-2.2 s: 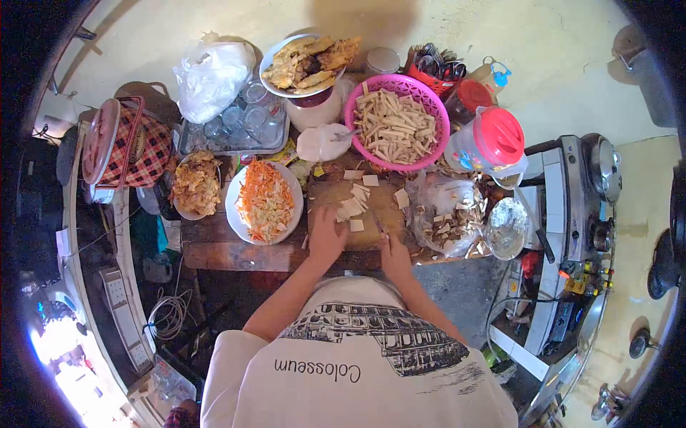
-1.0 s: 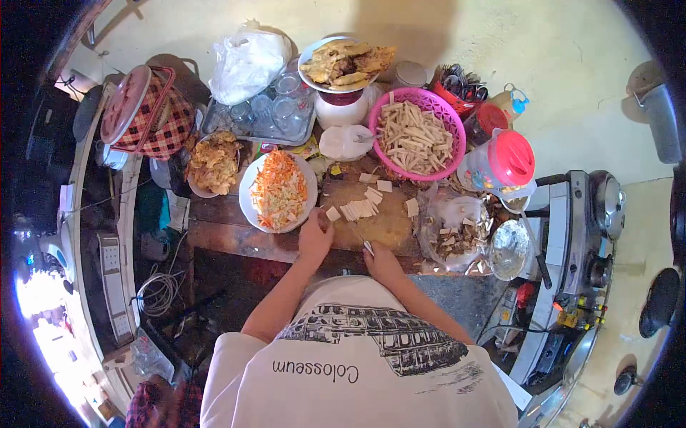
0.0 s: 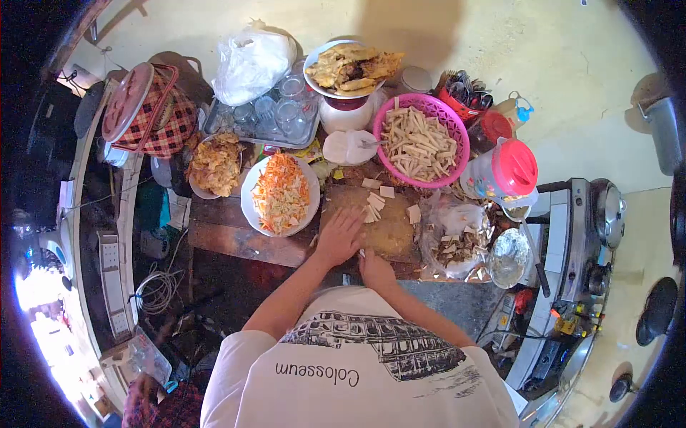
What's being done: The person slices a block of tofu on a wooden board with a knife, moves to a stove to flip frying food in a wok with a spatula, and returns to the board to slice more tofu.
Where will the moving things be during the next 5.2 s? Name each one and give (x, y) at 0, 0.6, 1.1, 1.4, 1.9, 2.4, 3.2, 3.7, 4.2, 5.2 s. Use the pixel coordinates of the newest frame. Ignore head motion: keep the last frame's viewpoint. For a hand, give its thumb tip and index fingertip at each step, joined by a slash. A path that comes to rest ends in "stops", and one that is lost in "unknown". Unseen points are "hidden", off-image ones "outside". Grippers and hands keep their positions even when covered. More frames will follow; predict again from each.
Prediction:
kitchen knife: (361, 251) (360, 251) (349, 236) (349, 239) (357, 255) (357, 256) (361, 250) (351, 243) (350, 239) (356, 256)
square tofu slice: (387, 192) (387, 192) (387, 192) (387, 192) (387, 192) (387, 192) (350, 199) (325, 205) (336, 223) hidden
left hand: (363, 234)/(363, 211) (363, 230)/(369, 209) (333, 237)/(332, 227) (333, 234)/(331, 227) (352, 230)/(355, 209) (366, 231)/(374, 208) (386, 198)/(387, 188) (320, 211)/(315, 202) (334, 233)/(328, 217) (371, 237)/(377, 211)

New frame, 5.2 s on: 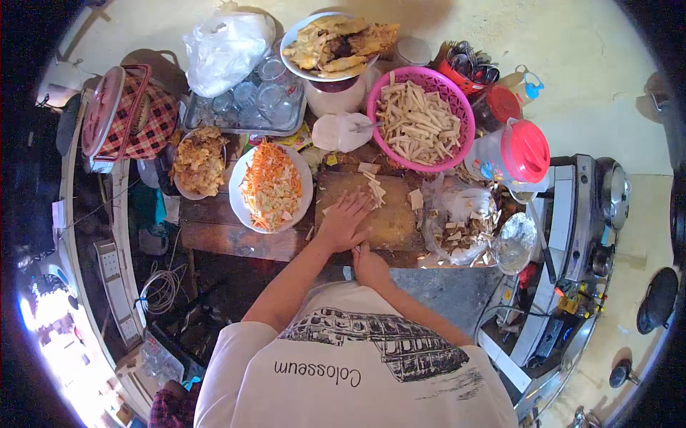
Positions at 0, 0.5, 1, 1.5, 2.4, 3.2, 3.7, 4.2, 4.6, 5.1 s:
kitchen knife: (356, 247) (353, 240) (348, 231) (346, 233) (354, 244) (395, 212) (383, 224) (402, 227) (410, 229) (422, 238)
handful of tofu strips: (376, 194) (376, 194) (376, 194) (376, 194) (376, 194) (361, 211) (367, 219) (359, 214) (425, 153) hidden
left hand: (370, 228)/(375, 200) (345, 220)/(343, 202) (330, 228)/(328, 219) (329, 228)/(327, 220) (359, 224)/(366, 200) (337, 216)/(327, 199) (367, 215)/(344, 192) (362, 220)/(362, 203) (419, 157)/(419, 135) (372, 183)/(378, 175)
right hand: (354, 250)/(364, 247) (354, 246)/(362, 249) (355, 245)/(365, 248) (354, 247)/(364, 248) (351, 248)/(362, 249) (396, 227)/(398, 229) (391, 243)/(396, 246) (408, 247)/(411, 250) (416, 252)/(419, 251) (422, 260)/(422, 258)

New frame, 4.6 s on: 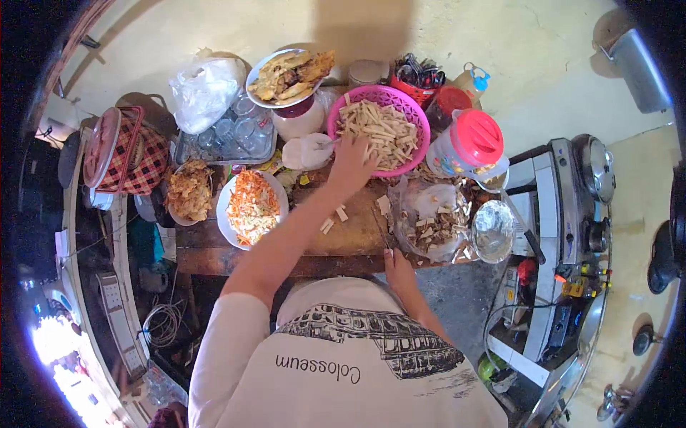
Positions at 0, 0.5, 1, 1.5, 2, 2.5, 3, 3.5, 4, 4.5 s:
kitchen knife: (381, 231) (391, 239) (387, 239) (379, 239) (375, 236) (380, 235) (373, 233) (378, 241) (350, 222) (350, 222)
pair of tofu strips: (327, 226) (327, 226) (327, 226) (327, 226) (327, 226) (328, 225) (327, 230) (328, 229) (351, 155) hidden
left hand: (371, 160)/(368, 141) (338, 193)/(343, 185) (342, 203)/(344, 189) (328, 230)/(337, 216) (358, 191)/(356, 175) (332, 227)/(325, 211) (327, 237)/(323, 225) (328, 236)/(324, 226) (356, 156)/(352, 148) (436, 276)/(440, 261)
right hand: (388, 251)/(394, 252) (396, 258)/(399, 259) (392, 258)/(394, 260) (384, 260)/(389, 259) (381, 258)/(386, 257) (385, 255)/(388, 259) (380, 254)/(385, 257) (379, 255)/(386, 256) (360, 241)/(367, 225) (414, 342)/(422, 339)

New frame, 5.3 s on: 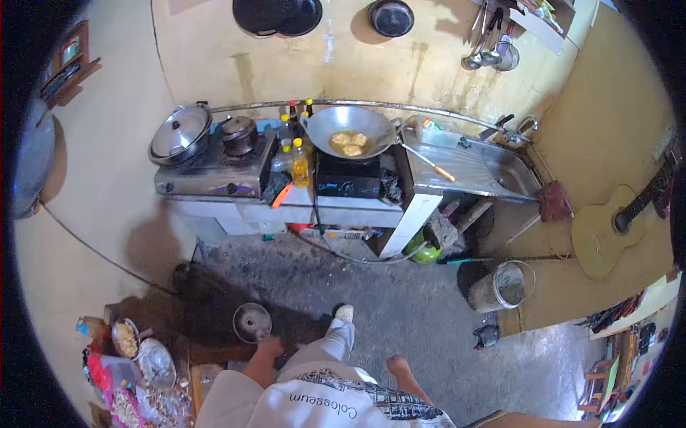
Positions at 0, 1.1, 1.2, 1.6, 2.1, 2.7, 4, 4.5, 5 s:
metal spatula with wooden handle: (420, 157) (413, 151) (414, 150) (405, 120) (388, 116) (389, 119) (389, 106) (385, 111) (395, 104)
golden fritter: (359, 140) (359, 140) (359, 140) (359, 140) (359, 140) (360, 139) (365, 126) (370, 118) (381, 102)
left hand: (283, 350)/(278, 345) (353, 283)/(349, 287) (358, 285)/(354, 290) (343, 259)/(339, 262) (320, 290)/(316, 291) (324, 282)/(323, 284) (335, 264)/(332, 268) (336, 269)/(335, 273) (333, 271)/(332, 275)
right hand: (387, 363)/(387, 362) (439, 170)/(439, 162) (440, 170)/(441, 163) (432, 143)/(433, 137) (402, 126)/(404, 123) (404, 124)/(406, 125) (416, 112)/(412, 109) (410, 114)/(404, 111) (415, 105)/(411, 105)

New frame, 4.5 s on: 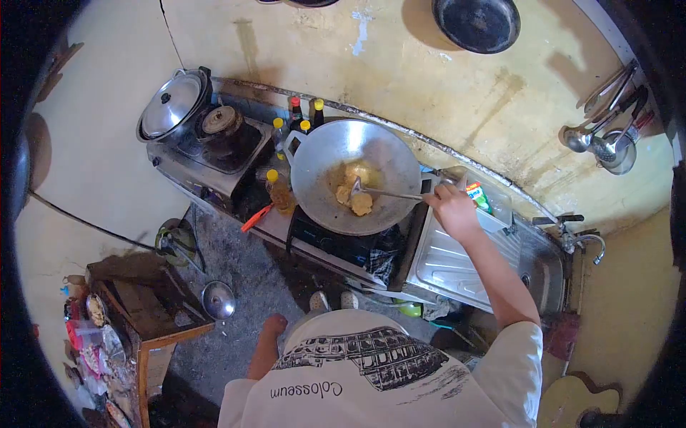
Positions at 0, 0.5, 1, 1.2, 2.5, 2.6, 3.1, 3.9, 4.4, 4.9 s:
metal spatula with wooden handle: (394, 194) (419, 184) (416, 182) (419, 185) (385, 203) (384, 205) (390, 203) (395, 199) (379, 193) (376, 199)
golden fritter: (361, 202) (382, 191) (369, 179) (361, 171) stops
right hand: (437, 208)/(431, 199) (454, 193)/(449, 189) (446, 191)/(447, 187) (442, 173)/(445, 174) (412, 213)/(415, 212) (413, 216)/(415, 214) (423, 224)/(424, 221) (431, 216)/(435, 214) (409, 194)/(412, 200) (398, 200)/(403, 208)

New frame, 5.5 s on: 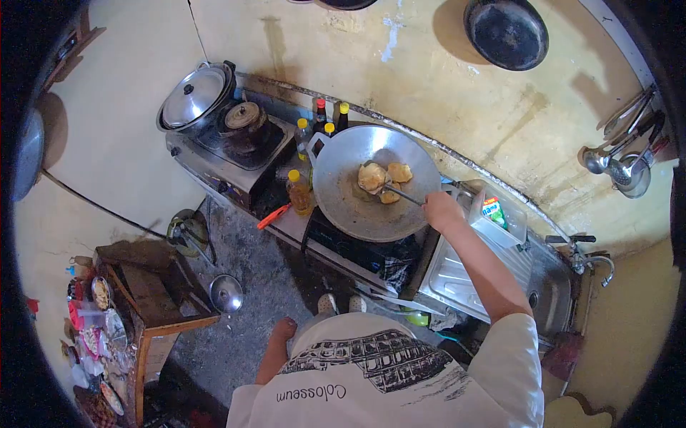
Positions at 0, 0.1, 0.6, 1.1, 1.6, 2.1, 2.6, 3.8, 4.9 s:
metal spatula with wooden handle: (407, 196) (409, 193) (403, 196) (414, 198) (411, 203) (421, 178) (430, 192) (449, 244) (422, 291)
golden fritter: (371, 177) (365, 181) (348, 196) (359, 192) stops
golden fritter: (399, 172) (399, 172) (399, 172) (399, 172) (399, 172) (396, 176) (386, 190) stops
left hand: (294, 325)/(292, 326) (293, 327)/(291, 328) (294, 325)/(293, 325) (292, 326)/(290, 326) (291, 327)/(290, 327) (289, 324)/(291, 324) (292, 324)/(290, 326) (305, 333)/(302, 331) (220, 375)/(222, 370)
right hand: (428, 209)/(432, 208) (427, 206)/(432, 206) (435, 209)/(437, 209) (434, 209)/(436, 210) (442, 215)/(441, 216) (443, 197)/(443, 193) (450, 210)/(452, 206) (466, 279)/(474, 274) (308, 420)/(311, 418)

